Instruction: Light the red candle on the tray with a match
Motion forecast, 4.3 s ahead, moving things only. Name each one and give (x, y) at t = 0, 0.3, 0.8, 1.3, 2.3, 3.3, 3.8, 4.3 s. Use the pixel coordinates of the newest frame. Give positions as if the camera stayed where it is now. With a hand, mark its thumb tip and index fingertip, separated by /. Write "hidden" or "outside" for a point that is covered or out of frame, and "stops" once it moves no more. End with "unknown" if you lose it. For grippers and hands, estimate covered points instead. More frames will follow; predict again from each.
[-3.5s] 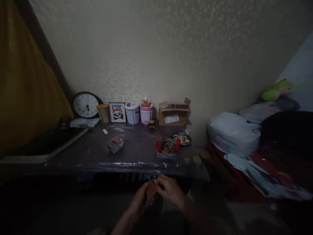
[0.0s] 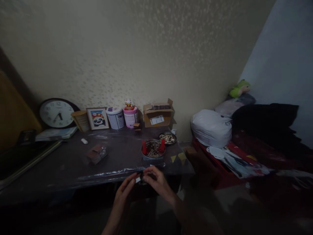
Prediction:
small brown matchbox: (137, 182) (135, 180) (139, 178) (138, 177) (138, 177) (137, 176) (136, 175) (134, 176)
wooden matchstick: hidden (144, 170) (143, 170) (142, 170) (142, 170) (142, 169) (142, 167) (151, 158)
right hand: (144, 177)/(144, 172) (151, 168)/(148, 167) (148, 169)/(146, 168) (147, 173)/(144, 172) (146, 173)/(143, 172) (146, 172)/(143, 171) (148, 170)/(144, 169) (156, 160)/(155, 161)

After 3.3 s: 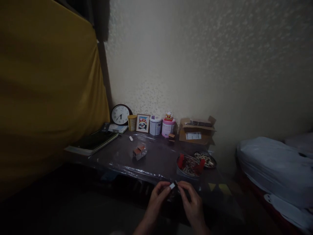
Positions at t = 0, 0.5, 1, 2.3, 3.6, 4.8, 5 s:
wooden matchstick: (177, 183) (178, 181) (187, 176) (191, 176) (190, 169) (185, 155) (185, 155)
left hand: (169, 188)/(169, 186) (168, 186)/(169, 185) (168, 185)/(169, 185) (169, 188)/(170, 188) (173, 192)/(172, 194) stops
right hand: (181, 188)/(178, 186) (184, 187)/(181, 185) (193, 180)/(191, 181) (197, 180)/(195, 181) (194, 171)/(193, 170) (189, 158)/(189, 158) (189, 157)/(189, 158)

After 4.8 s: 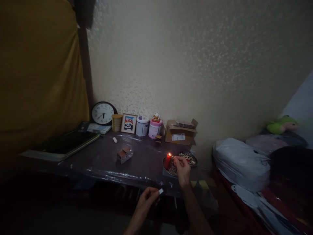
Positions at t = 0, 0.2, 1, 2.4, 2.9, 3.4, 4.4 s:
right hand: (175, 158)/(175, 158) (175, 157)/(175, 158) (174, 157)/(174, 158) (174, 157)/(175, 158) (177, 156)/(178, 157) (208, 165)/(209, 167) (186, 177)/(183, 179)

